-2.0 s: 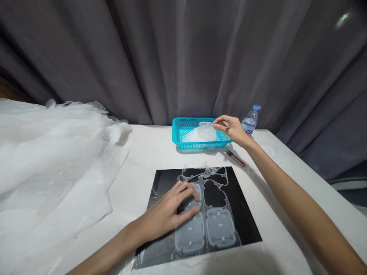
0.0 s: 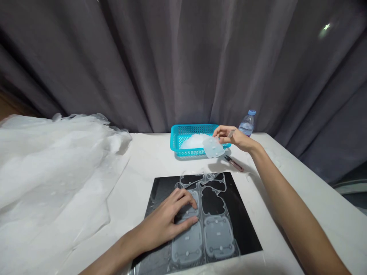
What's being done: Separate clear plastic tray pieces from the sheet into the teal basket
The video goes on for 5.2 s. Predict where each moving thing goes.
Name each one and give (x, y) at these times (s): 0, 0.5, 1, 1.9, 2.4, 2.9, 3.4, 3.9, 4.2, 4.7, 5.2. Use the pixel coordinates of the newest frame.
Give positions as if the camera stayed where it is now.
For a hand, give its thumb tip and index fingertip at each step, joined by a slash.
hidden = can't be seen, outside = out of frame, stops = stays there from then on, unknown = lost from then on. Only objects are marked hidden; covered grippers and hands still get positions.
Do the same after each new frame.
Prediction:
clear plastic tray piece: (213, 147) (211, 139) hidden hidden hidden hidden hidden hidden hidden hidden hidden
clear plastic tray piece: (188, 202) (188, 202) (188, 202) (188, 202) (188, 202) (188, 202) (188, 202) (188, 202) (187, 203) (191, 195) (184, 224)
white craft knife: (231, 134) (229, 132) (234, 155) (220, 226) (223, 238) (221, 230) (222, 232) (223, 245) (218, 207) (225, 198) (201, 199)
left hand: (196, 219)/(197, 211) (196, 219)/(197, 211) (187, 238)/(191, 214) (191, 240)/(193, 208) (193, 240)/(194, 208) (192, 242)/(192, 213) (193, 232)/(193, 209) (193, 235)/(193, 208) (193, 238)/(190, 184) (183, 190)/(186, 203) (190, 208)/(186, 216)
right hand: (217, 142)/(214, 138) (217, 137)/(215, 133) (229, 142)/(211, 157) (200, 231)/(194, 231) (201, 232)/(194, 232) (202, 231)/(196, 232) (202, 232)/(196, 234) (198, 232)/(188, 222) (196, 202)/(190, 203) (199, 194)/(194, 196) (190, 191)/(186, 200)

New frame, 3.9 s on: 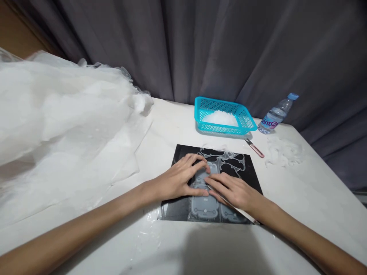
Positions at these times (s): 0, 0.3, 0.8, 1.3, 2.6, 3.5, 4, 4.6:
clear plastic tray piece: (205, 173) (205, 169) (212, 162) (201, 184) (204, 177) (209, 176) (209, 172) (207, 168)
clear plastic sheet frame: (220, 170) (220, 170) (220, 170) (220, 170) (222, 182) (218, 181) (225, 182) (225, 182)
white craft knife: (236, 208) (237, 178) (252, 170) (221, 168) (221, 158) (226, 152) (247, 175) (231, 159)
left hand: (211, 195)/(211, 173) (210, 196)/(212, 152) (209, 155)/(205, 168) (212, 172)/(204, 179) (215, 172)/(208, 167) (212, 179)/(217, 175) (212, 175)/(209, 168) (209, 152)/(206, 154)
right hand: (213, 193)/(205, 184) (216, 168)/(209, 169) (225, 161)/(218, 162) (212, 158)/(206, 165) (215, 168)/(213, 173) (224, 143)/(220, 139) (226, 173)/(226, 172) (219, 158)/(214, 156)

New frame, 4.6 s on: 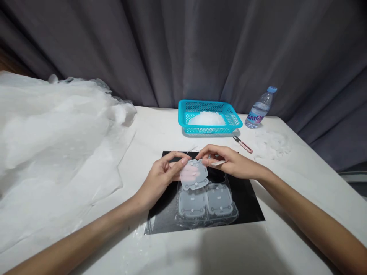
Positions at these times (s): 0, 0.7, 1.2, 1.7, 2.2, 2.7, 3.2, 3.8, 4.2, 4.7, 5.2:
clear plastic tray piece: (220, 201) (220, 201) (220, 201) (220, 201) (215, 180) stops
clear plastic sheet frame: (206, 191) (206, 191) (206, 191) (206, 177) (203, 163) stops
white craft knife: (216, 163) (217, 162) (219, 161) (235, 102) (258, 184) (250, 195) (250, 199) (247, 200) (256, 205) (252, 202) (257, 218)
left hand: (191, 158)/(191, 160) (187, 156)/(194, 162) (187, 156)/(199, 168) (203, 207)/(216, 195) (196, 186)/(213, 179) (207, 219)/(222, 193) (208, 221)/(222, 194) (209, 222)/(223, 195) (210, 220)/(221, 194) (210, 216)/(220, 194) (209, 210)/(217, 198)
right hand: (203, 163)/(198, 162) (205, 163)/(201, 159) (206, 162)/(200, 159) (232, 100)/(228, 104) (234, 183)/(231, 186) (229, 196)/(224, 195) (228, 197)/(223, 198) (227, 198)/(222, 198) (233, 197)/(230, 201) (231, 200)/(227, 200) (223, 196)/(214, 190)

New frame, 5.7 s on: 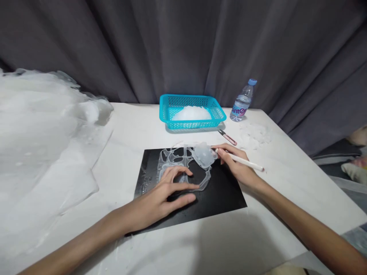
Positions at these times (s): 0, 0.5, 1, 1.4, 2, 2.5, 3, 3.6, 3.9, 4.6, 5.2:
clear plastic tray piece: (204, 156) (191, 187) (189, 189) (198, 203) (179, 177) (196, 155) (192, 160) (188, 168) (187, 168) (188, 149) hidden
clear plastic tray piece: (171, 174) (171, 174) (171, 174) (171, 174) (173, 175) (173, 176) (184, 182) (169, 178) stops
clear plastic sheet frame: (186, 163) (186, 161) (186, 162) (188, 163) (184, 154) (183, 164) (174, 161) (184, 163) stops
white craft knife: (240, 160) (233, 179) (204, 172) (197, 170) (208, 170) (215, 147) (212, 151) (209, 157) (207, 157) (209, 144) (211, 158)
left hand: (192, 194)/(199, 188) (194, 173)/(191, 179) (191, 177)/(187, 184) (187, 219)/(197, 220) (179, 167)/(177, 171) (170, 185)/(178, 169) (179, 191)/(201, 183) (179, 166)/(180, 162) (178, 166)/(179, 166) (171, 169)/(177, 167) (167, 207)/(183, 189)
right hand: (218, 150)/(211, 151) (212, 162)/(199, 163) (192, 175)/(193, 176) (197, 159)/(198, 162) (190, 172)/(196, 174) (202, 146)/(203, 147) (200, 149)/(198, 149) (195, 157)/(192, 156) (192, 159)/(191, 160) (194, 142)/(197, 147) (202, 149)/(188, 164)

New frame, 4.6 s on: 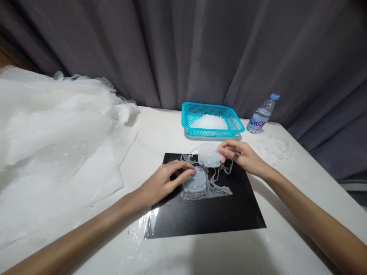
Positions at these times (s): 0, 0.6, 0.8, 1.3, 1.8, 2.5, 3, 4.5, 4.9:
clear plastic tray piece: (195, 180) (195, 180) (195, 180) (195, 180) (195, 180) (195, 180) (194, 182) (194, 201) (192, 204)
clear plastic sheet frame: (209, 179) (209, 179) (209, 179) (209, 179) (209, 179) (209, 179) (209, 179) (210, 190) (209, 194)
white craft knife: (232, 154) (236, 168) (231, 182) (227, 195) (226, 199) (231, 198) (235, 215) (199, 176) (193, 183)
left hand: (193, 173)/(197, 172) (187, 210)/(203, 195) (188, 222)/(204, 197) (188, 236)/(204, 198) (189, 235)/(203, 200) (188, 234)/(201, 197) (188, 223)/(202, 199) (193, 188)/(188, 186) (195, 187)/(190, 191)
right hand: (218, 150)/(218, 154) (228, 158)/(210, 170) (207, 187)/(207, 191) (206, 198)/(201, 199) (205, 199)/(198, 201) (210, 199)/(206, 200) (203, 195)/(195, 190) (185, 184)/(187, 183) (197, 184)/(197, 187)

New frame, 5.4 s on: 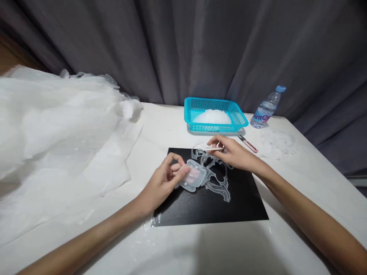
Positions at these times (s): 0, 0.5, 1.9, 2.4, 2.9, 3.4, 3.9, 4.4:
clear plastic tray piece: (192, 176) (192, 184) (188, 175) (187, 173) (188, 170) (190, 173) (190, 172) (189, 168)
clear plastic sheet frame: (213, 173) (213, 177) (216, 171) (317, 128) (291, 149) stops
white craft knife: (211, 149) (208, 171) (222, 164) (218, 164) (214, 165) (209, 165) (219, 165) (219, 174)
left hand: (190, 166)/(184, 167) (198, 176)/(196, 174) (184, 157)/(190, 165) (179, 152)/(192, 160) (175, 148)/(191, 153) (180, 156)/(192, 155) (192, 172)/(197, 160) (191, 166)/(196, 159)
right hand: (209, 151)/(209, 148) (203, 174)/(198, 177) (224, 158)/(224, 160) (337, 104)/(335, 108) unknown

